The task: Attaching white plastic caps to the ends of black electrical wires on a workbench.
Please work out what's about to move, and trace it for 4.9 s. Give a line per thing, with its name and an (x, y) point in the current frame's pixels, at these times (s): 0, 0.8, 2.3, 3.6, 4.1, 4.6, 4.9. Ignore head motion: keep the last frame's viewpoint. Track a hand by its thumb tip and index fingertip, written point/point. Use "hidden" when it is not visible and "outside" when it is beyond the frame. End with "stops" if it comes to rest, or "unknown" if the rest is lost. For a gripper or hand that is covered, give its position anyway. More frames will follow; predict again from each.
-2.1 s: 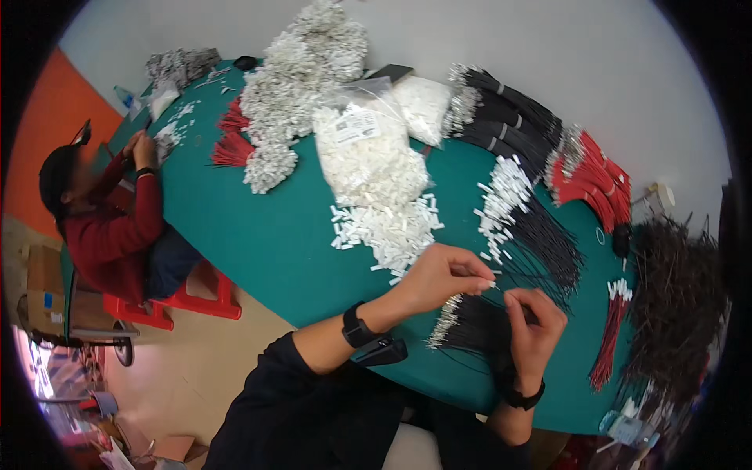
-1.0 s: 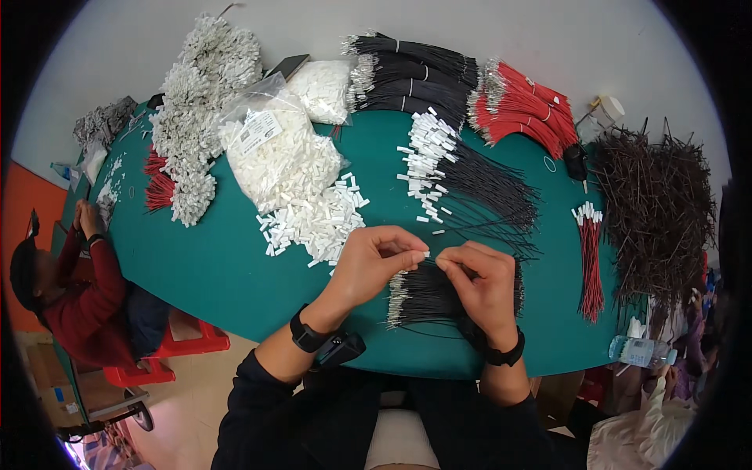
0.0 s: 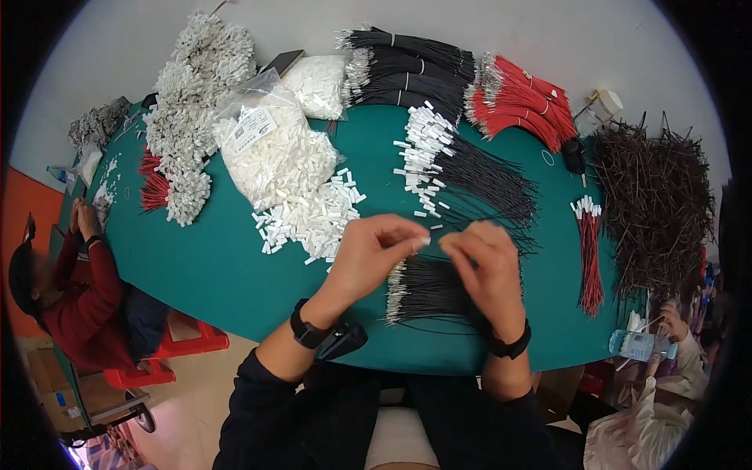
left hand: (421, 245)/(424, 231) (361, 204)/(363, 193) (407, 230)/(409, 226) (415, 240)/(415, 238) (353, 247)/(356, 237) (339, 266)/(345, 252) (340, 265)/(341, 250)
right hand: (449, 250)/(451, 242) (426, 277)/(429, 272) (449, 248)/(450, 243) (446, 250)/(449, 242) (426, 290)/(429, 274) (415, 323)/(418, 323) (413, 321)/(416, 321)

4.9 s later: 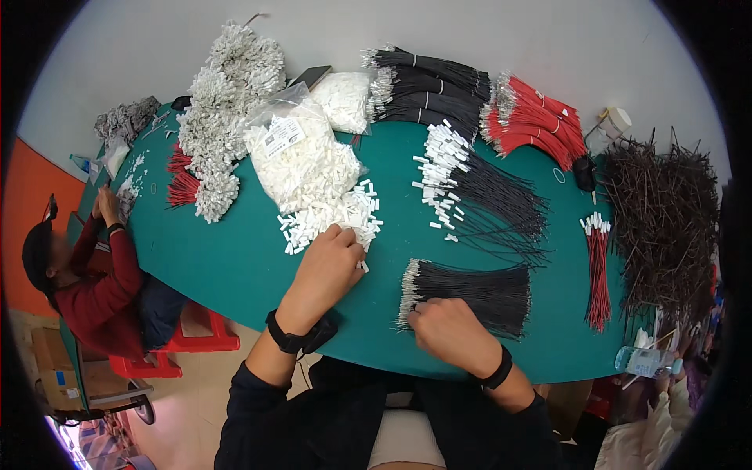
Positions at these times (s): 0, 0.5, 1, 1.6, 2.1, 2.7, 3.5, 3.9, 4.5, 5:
white plastic cap: hidden (437, 231) (438, 241) (441, 247) (439, 249) (440, 249) (439, 251) (439, 253) (438, 248) (442, 256)
black wire with metal terminal: (411, 328) (467, 272) (463, 252) (461, 252) (457, 254) stops
left hand: (356, 271)/(359, 257) (423, 225)/(442, 224) (422, 234)/(445, 230) (428, 238)/(446, 239) (428, 240)/(443, 242) (430, 246)/(442, 241) (434, 254)/(438, 248) (434, 255)/(437, 254) (432, 249)/(439, 238) (435, 259)/(443, 250)
right hand: (423, 328)/(425, 328) (467, 272)/(472, 268) (467, 258)/(473, 247) (465, 257)/(469, 250) (462, 259)/(466, 253) (461, 260)/(465, 253) (464, 259)/(469, 251) (459, 265)/(463, 257) stops

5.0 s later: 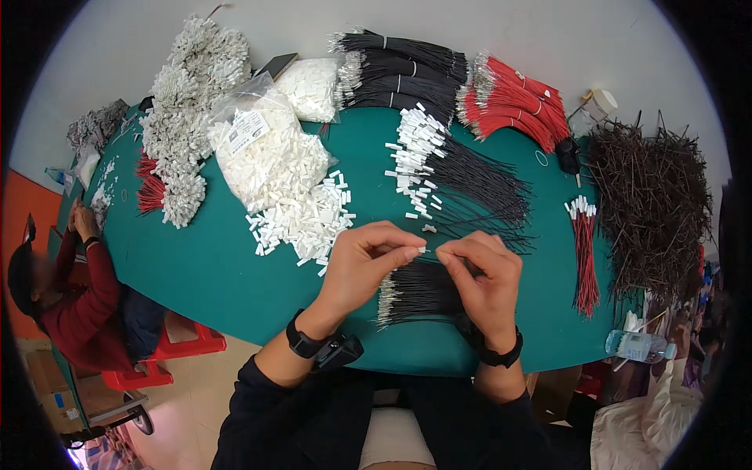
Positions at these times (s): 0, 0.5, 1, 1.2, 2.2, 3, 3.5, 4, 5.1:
left hand: (414, 252)/(421, 243) (416, 255)/(422, 242) (337, 265)/(342, 249) (334, 270)/(337, 254) (390, 242)/(417, 249) (411, 262)/(411, 236) (404, 248)/(411, 235) stops
right hand: (442, 255)/(445, 250) (440, 257)/(441, 252) (419, 307)/(419, 292) (407, 309)/(409, 300) (438, 257)/(442, 250) (433, 261)/(436, 252) (436, 260)/(438, 252) stops

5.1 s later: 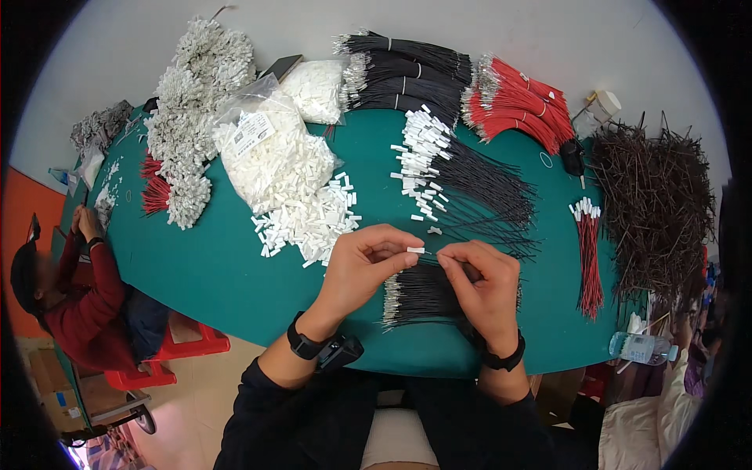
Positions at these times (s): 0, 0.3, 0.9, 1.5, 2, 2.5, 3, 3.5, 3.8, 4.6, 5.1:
white plastic cap: hidden hidden hidden hidden hidden hidden (400, 232) (405, 249) stops
left hand: (413, 254)/(418, 240) (406, 245)/(412, 240) (412, 252)/(413, 247) (419, 259)/(419, 256) (353, 247)/(355, 237) (332, 278)/(327, 271) (395, 232)/(399, 228) (398, 244)/(407, 242) (399, 249)/(404, 241) stops
right hand: (444, 259)/(445, 253) (446, 258)/(448, 253) (441, 262)/(444, 258) (435, 261)/(438, 260) (450, 257)/(452, 239) (425, 288)/(430, 284) (436, 267)/(436, 261) (439, 257)/(442, 251) stops

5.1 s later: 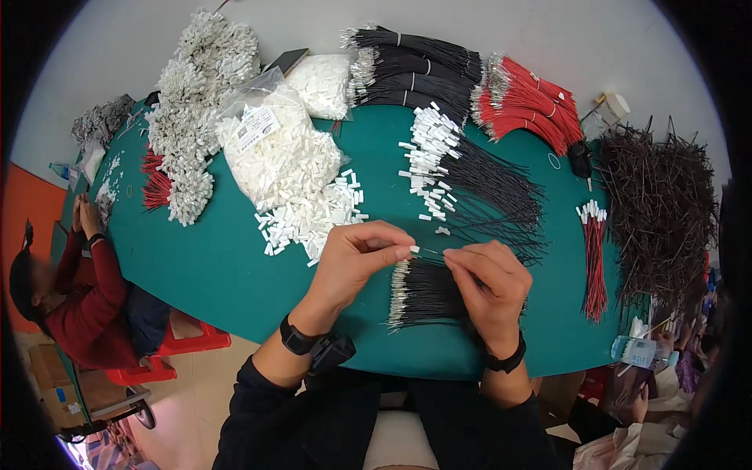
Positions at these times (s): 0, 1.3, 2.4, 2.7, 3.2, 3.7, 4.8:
white plastic cap: hidden hidden (382, 197) (406, 231) (423, 248) (421, 241) (426, 247)
black wire with metal terminal: hidden hidden hidden (439, 271) (461, 256) (456, 250) (450, 256)
left hand: (405, 252)/(409, 241) (414, 262)/(416, 253) (369, 202)/(368, 187) (389, 219)/(417, 232) (407, 241)/(428, 241) (415, 245)/(420, 233) (416, 253)/(418, 241)
right hand: (450, 260)/(453, 252) (441, 265)/(441, 257) (433, 277)/(436, 272) (443, 273)/(445, 271) (452, 268)/(459, 246) (461, 257)/(465, 249) (457, 258)/(459, 256)

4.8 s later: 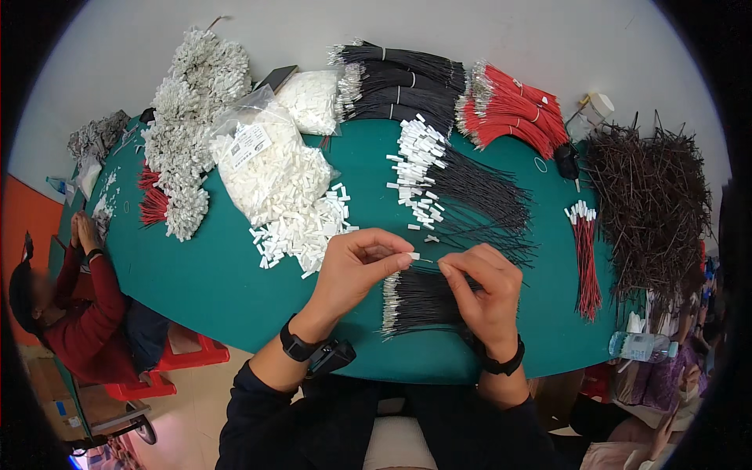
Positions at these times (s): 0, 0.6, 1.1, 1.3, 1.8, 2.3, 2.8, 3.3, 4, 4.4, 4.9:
white plastic cap: (414, 255) (419, 265) (411, 230) stops
black wire with metal terminal: (437, 262) (430, 266) (451, 233) hidden hidden hidden hidden hidden hidden hidden hidden
white plastic cap: hidden hidden hidden hidden hidden (403, 230) (419, 246) (419, 248) (419, 254) (421, 258) (422, 261)
black wire with metal terminal: hidden hidden hidden hidden hidden (432, 276) (449, 256) (444, 260) (444, 261) (442, 264) (438, 265)
left hand: (405, 262)/(406, 250) (410, 270)/(411, 261) (404, 239)/(405, 226) (365, 202)/(365, 184) (357, 194)/(356, 186) (391, 228)/(405, 215) (406, 242)/(410, 239) (407, 241)/(410, 242) (407, 246)/(409, 248) (411, 250)/(411, 254) (412, 253)/(412, 257)
right hand: (444, 264)/(446, 262) (436, 270)/(439, 265) (473, 242)/(476, 234) (462, 249)/(467, 235) (421, 282)/(424, 282) (436, 279)/(436, 274) (458, 261)/(462, 254) (452, 265)/(457, 259) (453, 265)/(457, 258) (449, 267)/(453, 262) (445, 269)/(449, 262)

